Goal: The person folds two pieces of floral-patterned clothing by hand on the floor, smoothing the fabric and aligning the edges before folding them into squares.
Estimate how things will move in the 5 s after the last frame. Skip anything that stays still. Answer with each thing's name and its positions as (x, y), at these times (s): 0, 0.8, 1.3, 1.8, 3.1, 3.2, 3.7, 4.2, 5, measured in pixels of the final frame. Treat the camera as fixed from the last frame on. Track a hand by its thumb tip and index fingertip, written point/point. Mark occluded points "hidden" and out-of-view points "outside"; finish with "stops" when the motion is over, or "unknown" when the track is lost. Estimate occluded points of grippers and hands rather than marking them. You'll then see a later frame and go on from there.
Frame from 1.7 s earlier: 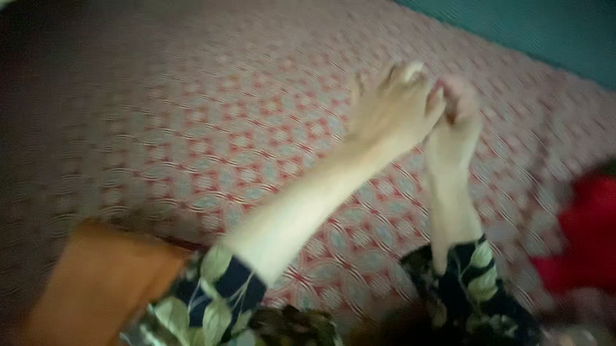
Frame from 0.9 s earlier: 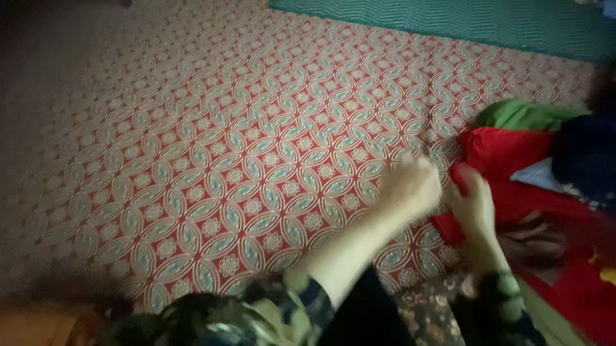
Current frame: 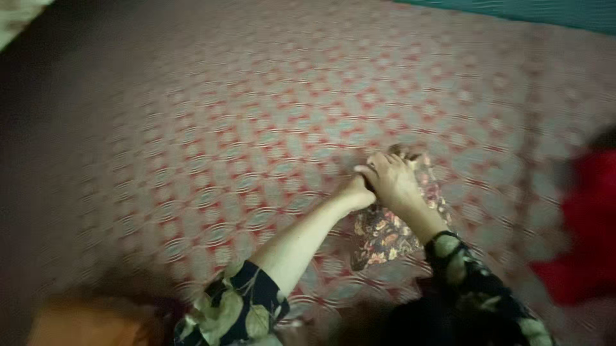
brown floral top with white neckline: (397, 219) (338, 178) (320, 177) (295, 183) (363, 190) (365, 188) (364, 193) (359, 192) (363, 189)
left hand: (375, 197)/(371, 184) (300, 175)/(295, 183) (299, 176)/(296, 175) (252, 155)/(252, 147) (350, 218)/(338, 191) (352, 220)/(340, 189) (350, 221)/(341, 189) (347, 223)/(338, 192) (350, 231)/(340, 188)
right hand: (359, 170)/(370, 167) (379, 185)/(392, 183) (340, 184)/(345, 178) (360, 192)/(379, 176) (441, 188)/(461, 187) (441, 188)/(469, 182) (458, 214)/(469, 214) (454, 205)/(465, 202) (462, 204)/(467, 209)

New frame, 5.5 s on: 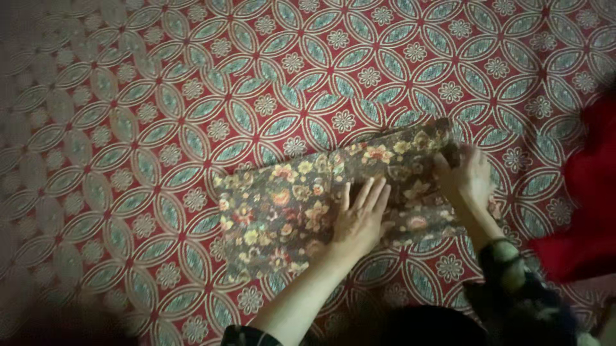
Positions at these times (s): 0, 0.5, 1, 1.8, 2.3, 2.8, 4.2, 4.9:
brown floral top with white neckline: (342, 197) (339, 199) (352, 198) (351, 199) (350, 195) (335, 196) (329, 212) (384, 196)
left hand: (392, 221)/(385, 184) (396, 230)/(415, 207) (367, 171)/(362, 146) (351, 149)/(337, 136) (345, 142)/(339, 138) (400, 178)/(410, 169) (267, 215)/(268, 204) (360, 246)/(359, 210)
right hand: (435, 160)/(461, 152) (444, 117)/(452, 119) (419, 174)/(436, 152) (383, 251)/(375, 264) (376, 245)/(369, 255) (388, 197)/(409, 185) (267, 230)/(274, 210) (446, 189)/(444, 189)

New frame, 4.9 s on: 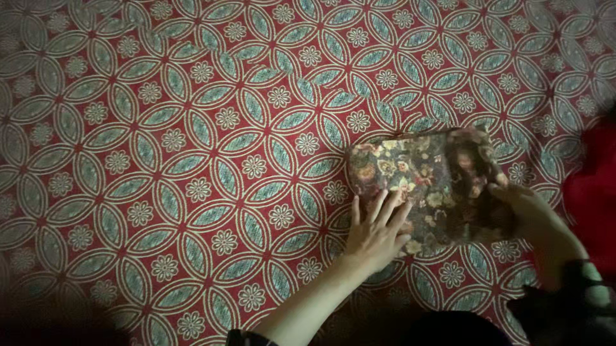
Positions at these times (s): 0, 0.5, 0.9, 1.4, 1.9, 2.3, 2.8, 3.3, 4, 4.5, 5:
brown floral top with white neckline: (428, 189) (426, 187) (425, 136) (297, 214) (313, 224) (305, 232) (277, 239) outside outside outside outside
left hand: (410, 238)/(408, 202) (392, 220)/(356, 213) (418, 232)/(403, 187) (293, 290)/(295, 266) (261, 228)/(255, 229) (239, 233)/(232, 230) (246, 283)/(246, 277) outside outside outside outside
right hand: (491, 184)/(486, 184) (482, 190)/(478, 183) (456, 181)/(403, 168) (392, 232)/(385, 227) (358, 189)/(367, 184) (345, 176)/(352, 174) (330, 227)/(346, 228) (277, 344)/(285, 322) outside outside outside

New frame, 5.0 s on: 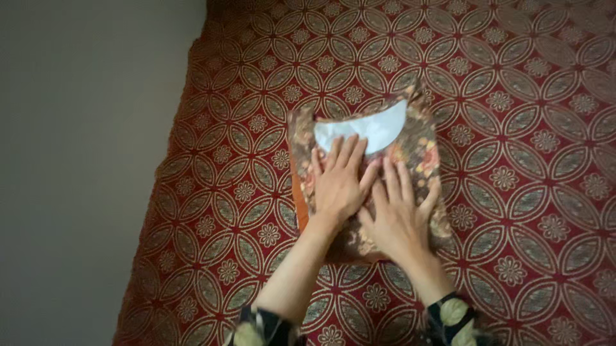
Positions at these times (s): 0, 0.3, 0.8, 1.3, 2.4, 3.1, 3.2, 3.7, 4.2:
brown floral top with white neckline: (371, 178) (370, 192) stops
left hand: (379, 161)/(364, 134) (371, 166)/(361, 141) (365, 172)/(362, 149) outside unknown
right hand: (359, 208)/(376, 171) (358, 208)/(374, 171) (368, 213)/(376, 173) outside unknown

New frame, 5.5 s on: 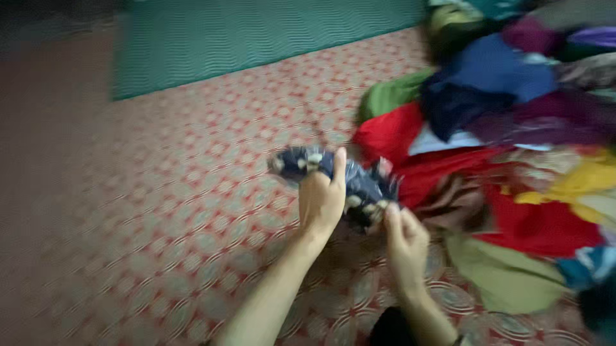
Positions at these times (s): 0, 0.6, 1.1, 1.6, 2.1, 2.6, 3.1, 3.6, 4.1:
navy floral shirt: (348, 187) (208, 237) (255, 246) (237, 214) (244, 216) (237, 227) (269, 255) (256, 256) (258, 252)
left hand: (342, 154)/(337, 185) (88, 127)/(118, 135) (96, 308)/(75, 297) (95, 217)/(77, 206) (209, 295)/(161, 288) outside outside (220, 287)/(222, 281) (25, 234)/(5, 238)
right hand: (392, 204)/(374, 212) (290, 180)/(284, 181) (331, 123)/(323, 120) (313, 133)/(310, 130) (321, 238)/(341, 228) (361, 211)/(364, 217) (358, 215)/(362, 217) (272, 255)/(276, 256) (250, 271)/(245, 266)

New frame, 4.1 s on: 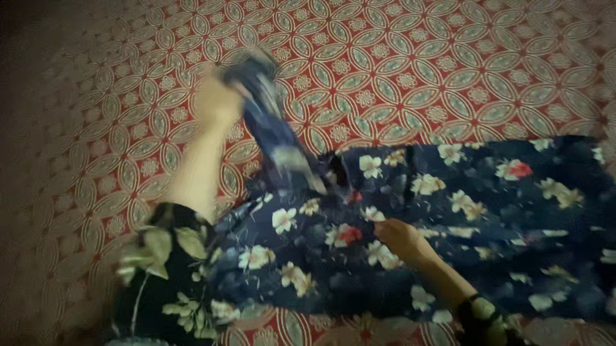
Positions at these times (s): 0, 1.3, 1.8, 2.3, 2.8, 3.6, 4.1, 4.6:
navy floral shirt: (404, 226) (378, 218) (377, 199) (370, 209) (370, 209) (345, 214) (340, 225) (323, 226)
left hand: (237, 83)/(224, 77) (285, 97)/(283, 91) (282, 86)/(274, 81) (366, 151)/(369, 132) (316, 164)/(317, 160) (193, 273)/(187, 272) (171, 311)/(178, 306) (176, 324)/(165, 318)
right hand: (384, 237)/(382, 226) (473, 184)/(480, 181) (499, 94)/(515, 77) (394, 159)/(398, 134) (385, 169)/(397, 154) (248, 344)/(241, 297) (270, 283)/(272, 271) (266, 286)/(268, 274)

